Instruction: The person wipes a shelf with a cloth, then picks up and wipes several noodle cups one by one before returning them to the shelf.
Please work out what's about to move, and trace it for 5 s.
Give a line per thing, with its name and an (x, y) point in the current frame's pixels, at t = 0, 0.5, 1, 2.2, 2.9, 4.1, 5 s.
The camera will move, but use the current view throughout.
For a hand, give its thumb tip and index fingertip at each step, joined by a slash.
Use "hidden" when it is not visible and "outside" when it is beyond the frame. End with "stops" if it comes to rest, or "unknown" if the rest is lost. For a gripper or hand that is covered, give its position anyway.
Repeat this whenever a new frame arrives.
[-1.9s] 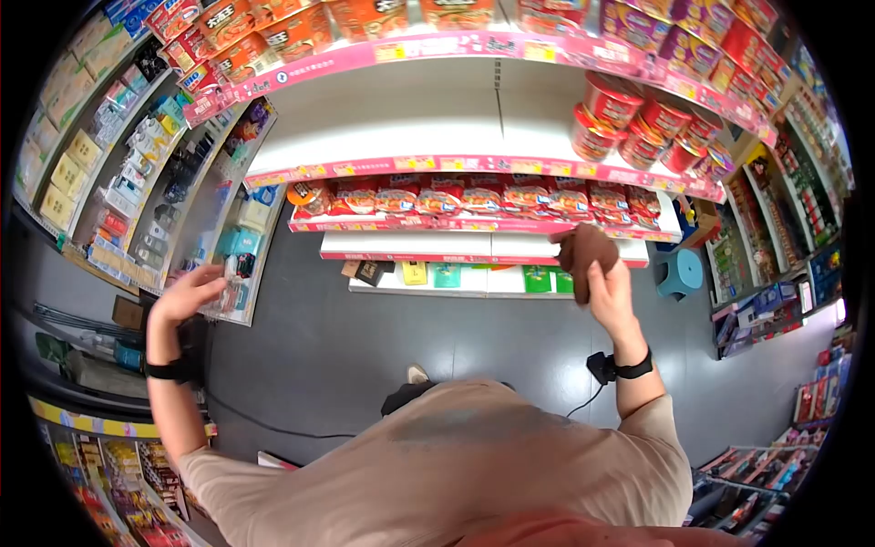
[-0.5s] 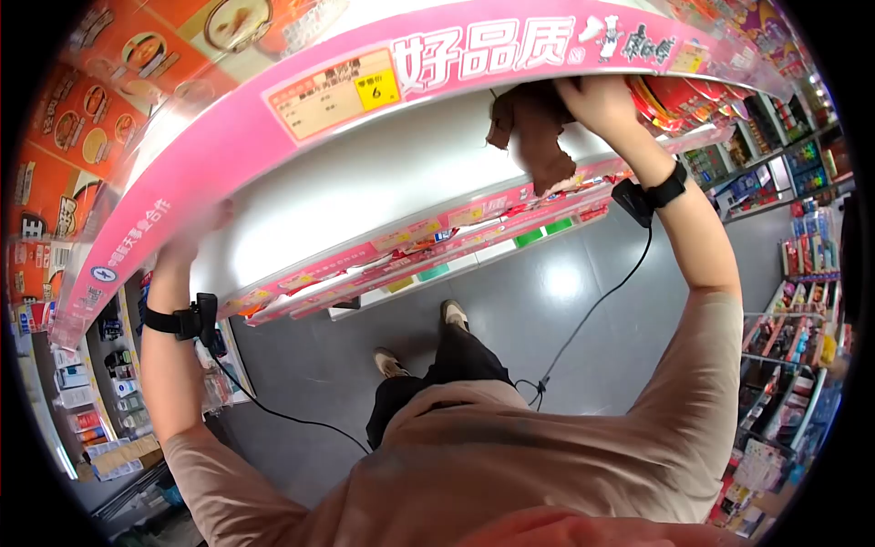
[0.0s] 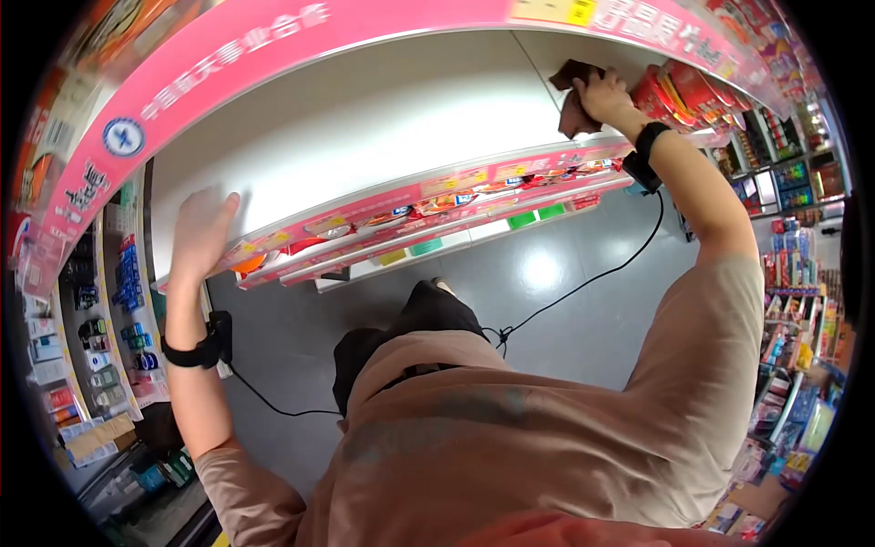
brown cloth: (576, 98) (419, 99) (508, 62) (292, 111) (270, 96) (494, 105) (232, 147)
left hand: (231, 197)/(212, 187) (230, 200)/(213, 188) (199, 244)/(174, 228) (205, 282)/(181, 256) (204, 301)/(177, 268) (206, 305)/(178, 272) (205, 307)/(172, 273)
right hand: (575, 82)/(594, 70) (357, 68)/(368, 53) (507, 44)/(516, 34) (273, 87)/(284, 92) (271, 73)/(284, 65) (488, 59)/(502, 61) (208, 104)/(230, 102)

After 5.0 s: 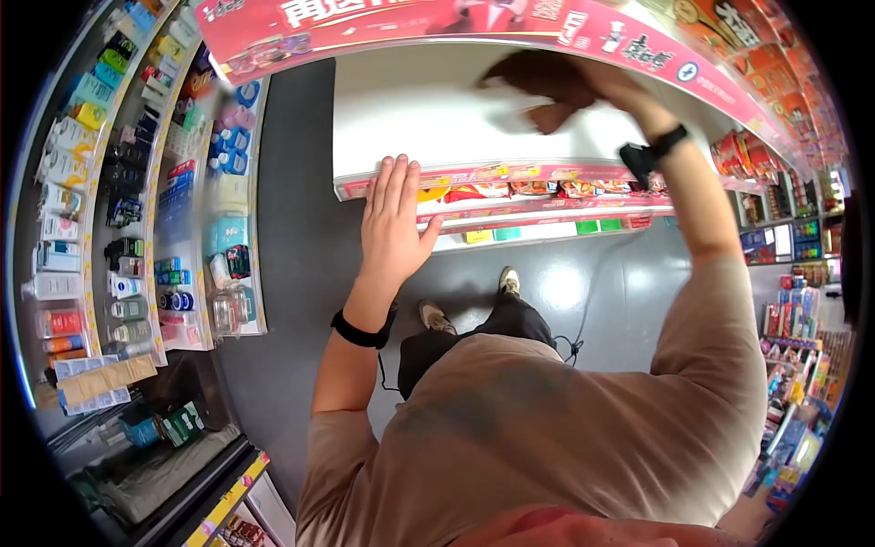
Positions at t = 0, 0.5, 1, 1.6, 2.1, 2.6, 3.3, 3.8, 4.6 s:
brown cloth: (544, 82) (652, 137) (508, 131) (688, 140) (625, 141) (499, 122) (584, 139) (308, 157) (289, 180)
left hand: (433, 214)/(412, 164) (389, 205)/(361, 170) (389, 206)/(365, 166) (387, 202)/(366, 164) (393, 206)/(365, 168) (387, 211)/(362, 169) (390, 205)/(339, 166) (352, 217)/(291, 188) (281, 232)/(276, 224)
right hand: (560, 42)/(546, 48) (653, 128)/(661, 115) (525, 159)/(505, 148) (691, 124)/(683, 110) (627, 157)/(618, 144) (496, 114)/(475, 104) (609, 151)/(595, 144) (316, 145)/(298, 137) (290, 167)/(275, 164)

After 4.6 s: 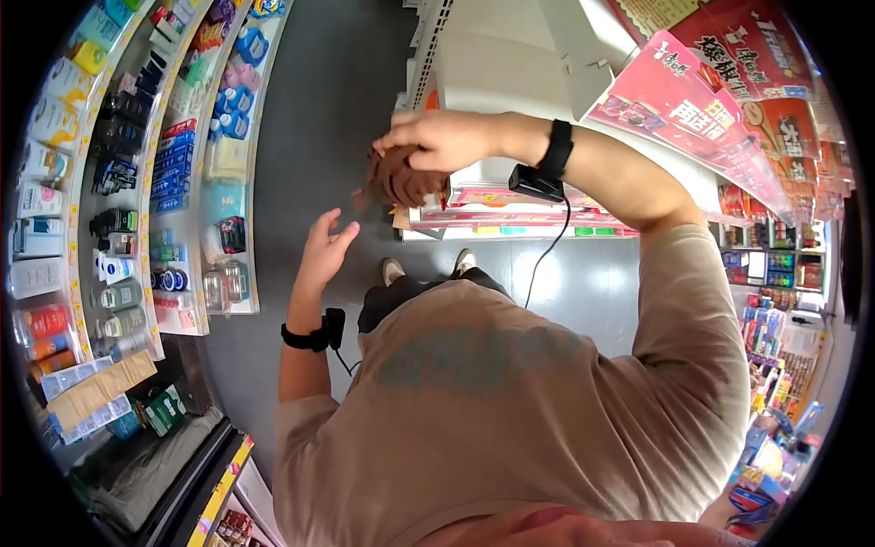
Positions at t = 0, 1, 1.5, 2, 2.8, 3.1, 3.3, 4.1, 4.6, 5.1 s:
brown cloth: (406, 175) (435, 76) (436, 120) (447, 100) (406, 84) (489, 60) (457, 56) (691, 299) (661, 402) (683, 332)
left hand: (354, 224)/(337, 212) (315, 220)/(311, 216) (318, 248)/(315, 247) (315, 249)/(313, 248) (301, 251)/(302, 250) (281, 271)/(283, 270) (289, 273)/(290, 273) (384, 273)/(385, 274) (569, 316)/(560, 319) (574, 263)/(568, 252)
right hand: (415, 161)/(383, 151) (455, 50)/(437, 40) (433, 99)/(438, 83) (431, 95)/(441, 91) (393, 62)/(409, 59) (488, 34)/(507, 41) (434, 31)/(452, 35) (717, 306)/(698, 293) (673, 409)/(673, 393) (694, 329)/(695, 322)

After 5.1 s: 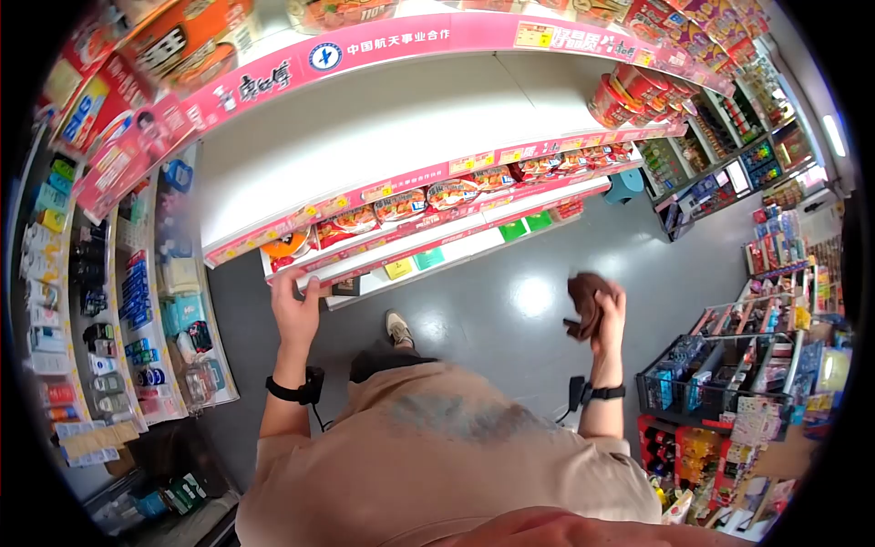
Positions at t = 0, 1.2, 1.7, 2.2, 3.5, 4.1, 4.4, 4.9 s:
brown cloth: (587, 304) (514, 74) (550, 68) (467, 79) (477, 83) (460, 88) (527, 81) (503, 81)
left hand: (313, 280)/(302, 272) (402, 311)/(378, 315) (368, 335)/(352, 337) (390, 333)/(373, 334) (389, 340)/(373, 339) (391, 338)/(373, 337) (398, 350)/(380, 349) (388, 346)/(369, 345)
right hand: (601, 293)/(605, 281) (501, 60)/(492, 53) (518, 46)/(507, 39) (465, 79)/(451, 73) (478, 78)/(449, 73) (442, 81)/(439, 74) (492, 57)/(493, 49) (485, 62)/(487, 52)

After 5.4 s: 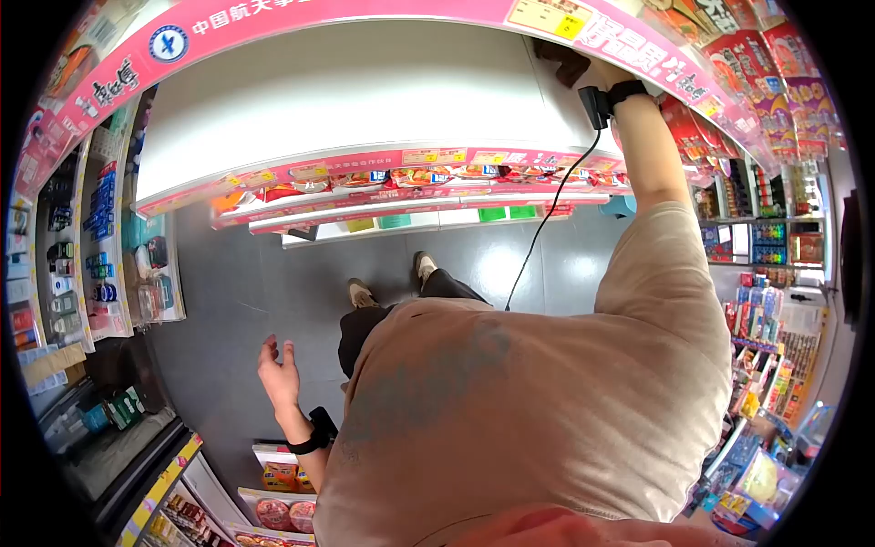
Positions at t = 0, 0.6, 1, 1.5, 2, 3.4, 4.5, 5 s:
brown cloth: (561, 60) (550, 71) (574, 126) (627, 170) (537, 165) (552, 152) (326, 158) (281, 168)
left hand: (287, 344)/(271, 336) (285, 315)/(268, 308) (286, 310)/(270, 301) (285, 291)/(279, 293) (276, 280)/(265, 283) (145, 198)/(135, 193) (149, 215)/(135, 194) (139, 220)/(134, 198)
right hand: (567, 43)/(573, 32) (575, 42)/(583, 27) (589, 108)/(593, 80) (650, 156)/(651, 142) (535, 158)/(559, 145) (537, 154)/(549, 153) (307, 164)/(317, 169) (265, 169)/(269, 176)

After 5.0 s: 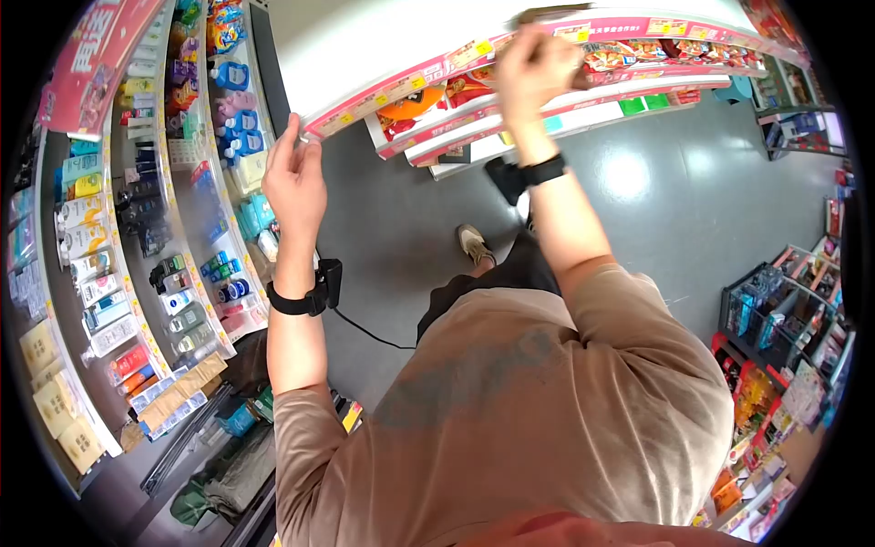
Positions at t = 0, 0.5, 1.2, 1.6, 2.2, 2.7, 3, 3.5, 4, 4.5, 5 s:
brown cloth: (551, 27) (497, 39) (317, 114) (354, 96) (303, 167) (627, 238) (677, 300) (714, 306) (755, 313) (784, 212) outside
left hand: (313, 140)/(295, 116) (303, 147)/(293, 114) (289, 146)/(293, 116) (275, 143)/(287, 114) (267, 144)/(280, 113) (333, 234)/(326, 228) (412, 202)/(408, 196) (669, 308)/(685, 246) (747, 329)/(759, 293) (783, 194)/(788, 180) outside
right hand: (528, 29)/(529, 40) (486, 40)/(495, 49) (308, 142)/(304, 140) (328, 110)/(333, 109) (308, 158)/(314, 150) (631, 218)/(643, 215) (684, 288)/(705, 288) (720, 302)/(739, 299) (757, 313)/(770, 305) (757, 281)/(768, 275) (744, 252)/(747, 251)

